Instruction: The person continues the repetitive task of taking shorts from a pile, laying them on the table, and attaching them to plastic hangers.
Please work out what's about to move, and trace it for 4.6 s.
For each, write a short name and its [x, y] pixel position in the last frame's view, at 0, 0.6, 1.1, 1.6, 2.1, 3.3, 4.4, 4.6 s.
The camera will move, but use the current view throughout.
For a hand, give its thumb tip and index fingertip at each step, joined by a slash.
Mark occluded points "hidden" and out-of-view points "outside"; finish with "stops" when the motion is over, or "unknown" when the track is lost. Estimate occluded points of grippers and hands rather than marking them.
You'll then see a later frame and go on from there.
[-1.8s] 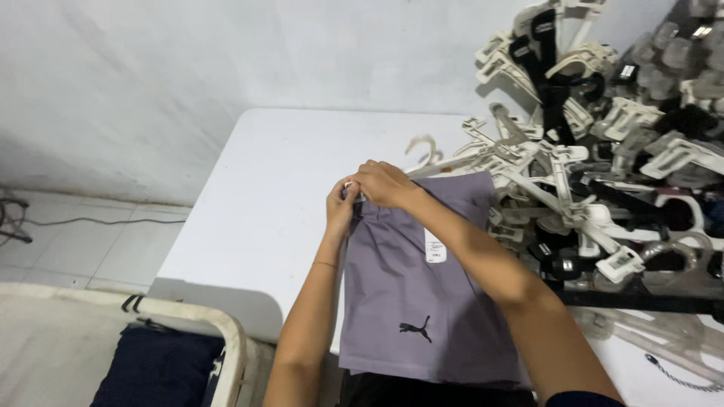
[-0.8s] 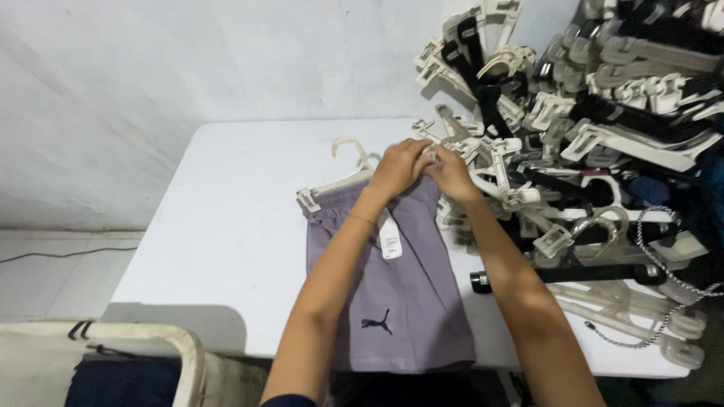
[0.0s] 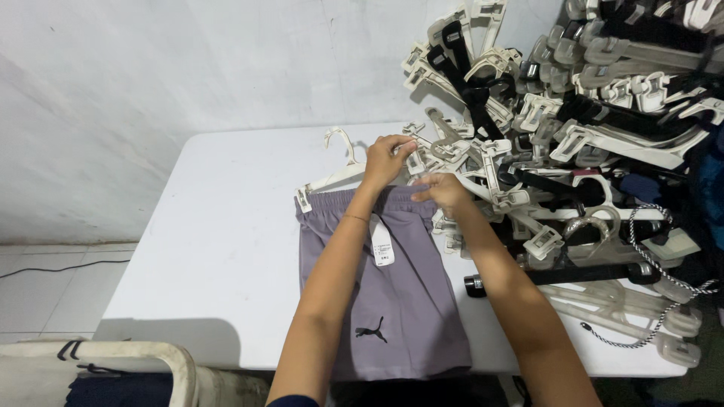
purple shorts with logo and tag: [385, 283] [385, 282] [383, 283] [385, 283] [385, 283] [364, 275] [213, 219] [205, 221]
white clip hanger: [354, 171] [356, 171] [359, 175] [361, 176] [366, 175] [351, 151] [237, 123] [235, 144]
left hand: [416, 144]/[414, 140] [419, 148]/[417, 145] [424, 157]/[422, 154] [425, 160]/[425, 159] [405, 184]/[401, 181] [395, 381]/[398, 340] [167, 290]/[175, 288] [160, 289]/[173, 281]
right hand: [411, 199]/[415, 182] [418, 193]/[425, 180] [428, 185]/[434, 171] [425, 173]/[443, 166] [422, 180]/[424, 154] [413, 148]/[411, 135] [290, 128]/[289, 121] [273, 143]/[273, 136]

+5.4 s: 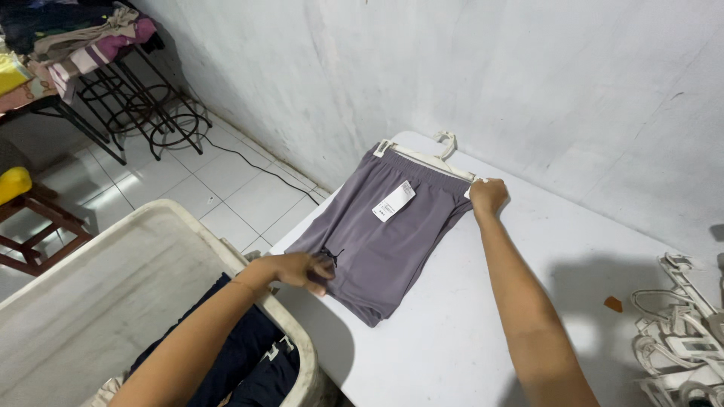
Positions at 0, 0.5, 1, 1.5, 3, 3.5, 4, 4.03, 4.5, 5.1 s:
left hand: [324, 286]/[334, 275] [295, 241]/[290, 241] [319, 231]/[311, 227] outside unknown
right hand: [480, 185]/[480, 186] [383, 236]/[403, 219] [340, 327]/[344, 302] outside unknown

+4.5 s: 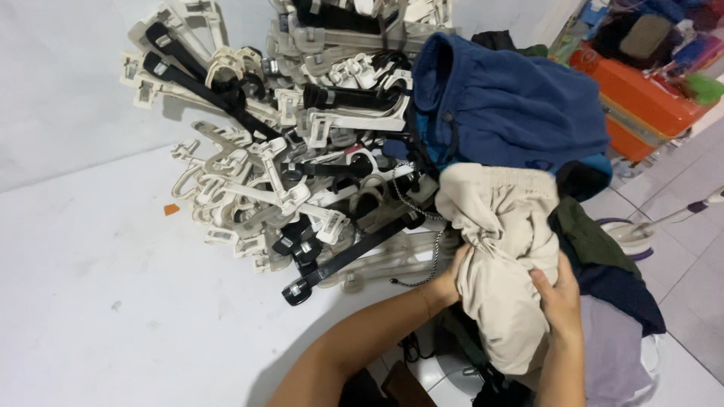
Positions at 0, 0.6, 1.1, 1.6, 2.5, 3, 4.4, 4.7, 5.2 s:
beige shorts with red logo: [503, 258] [366, 270] [288, 305] [209, 331] [144, 348] [98, 358] outside [135, 383] [141, 373]
left hand: [484, 240]/[509, 250] [335, 221]/[349, 231] [267, 296]/[237, 251] [94, 287]/[109, 284] [62, 243]/[11, 244] [29, 268]/outside outside outside [78, 391]/[45, 381]
right hand: [533, 268]/[548, 247] [415, 269]/[414, 264] [270, 383]/[241, 370] [335, 290]/[335, 246] [216, 324]/[228, 323] [193, 227]/[201, 210] [269, 363]/[278, 364] [281, 390]/[271, 388] [256, 333]/[257, 326]

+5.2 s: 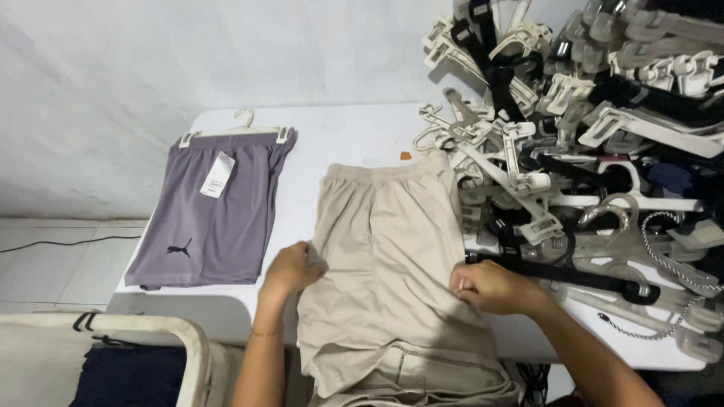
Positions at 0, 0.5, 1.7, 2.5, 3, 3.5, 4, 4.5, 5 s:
beige shorts with red logo: [390, 277] [395, 279] [391, 275] [395, 271] [398, 268] [394, 258] [398, 247] [396, 242] [391, 239]
left hand: [327, 263]/[310, 247] [437, 169]/[422, 155] [321, 169]/[314, 171] [335, 357]/[346, 344] [336, 269]/[343, 259] [331, 275]/[305, 277] [307, 201]/[301, 201] [313, 248]/[300, 229] [342, 320]/[347, 300]
right hand: [456, 293]/[456, 287] [426, 300]/[435, 268] [385, 224]/[402, 194] [476, 345]/[475, 344] [493, 315]/[490, 317] [462, 286]/[478, 276] [474, 202]/[465, 205] [439, 316]/[433, 285] [460, 322]/[457, 322]

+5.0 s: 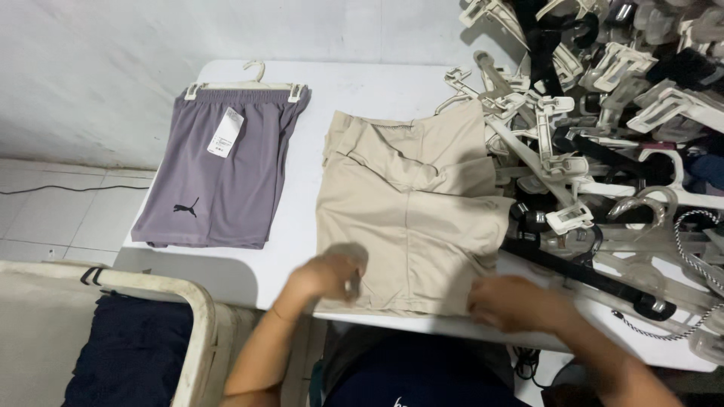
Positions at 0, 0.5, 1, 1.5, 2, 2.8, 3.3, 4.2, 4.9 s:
beige shorts with red logo: [409, 215] [407, 216] [408, 221] [412, 192] [405, 217] [406, 222] [406, 221] [407, 247] [405, 258]
left hand: [353, 293]/[360, 274] [362, 137]/[348, 124] [344, 127]/[323, 136] [328, 83]/[324, 83] [312, 243]/[326, 240] [323, 283]/[323, 275] [348, 130]/[331, 132] [335, 264]/[339, 252] [350, 231]/[338, 214]
right hand: [475, 306]/[471, 305] [459, 208]/[463, 207] [457, 156]/[489, 133] [499, 70]/[507, 61] [476, 289]/[457, 279] [491, 315]/[474, 307] [443, 130]/[475, 118] [501, 271]/[477, 261] [503, 255]/[513, 240]

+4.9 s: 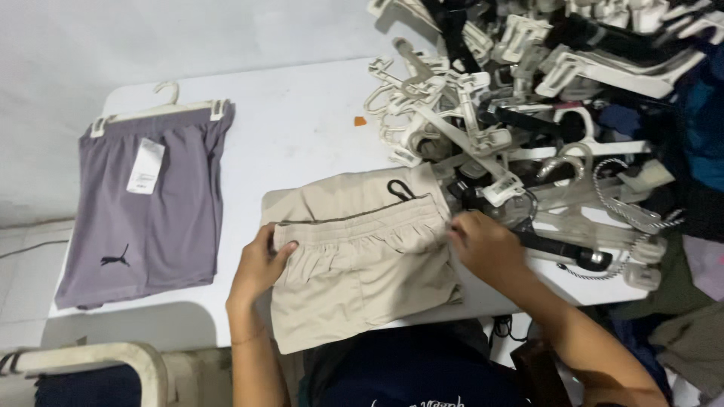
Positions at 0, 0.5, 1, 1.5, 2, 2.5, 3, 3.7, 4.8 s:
black clip hanger: [526, 240] [534, 238] [456, 245] [389, 211] [382, 207] [376, 209] [369, 201] [351, 221] [350, 221]
left hand: [296, 245]/[281, 230] [295, 243]/[280, 228] [288, 236]/[280, 220] [305, 233]/[300, 219] [306, 233]/[301, 220] [291, 229]/[295, 220] [288, 240]/[269, 226] [282, 254]/[278, 248] [281, 260]/[252, 243]
right hand: [449, 235]/[455, 219] [497, 234]/[497, 223] [464, 246]/[430, 230] [310, 236]/[312, 214] [309, 233]/[304, 209] [313, 248]/[307, 226] [306, 230]/[304, 209] [286, 259]/[284, 238] [282, 249]/[275, 224]

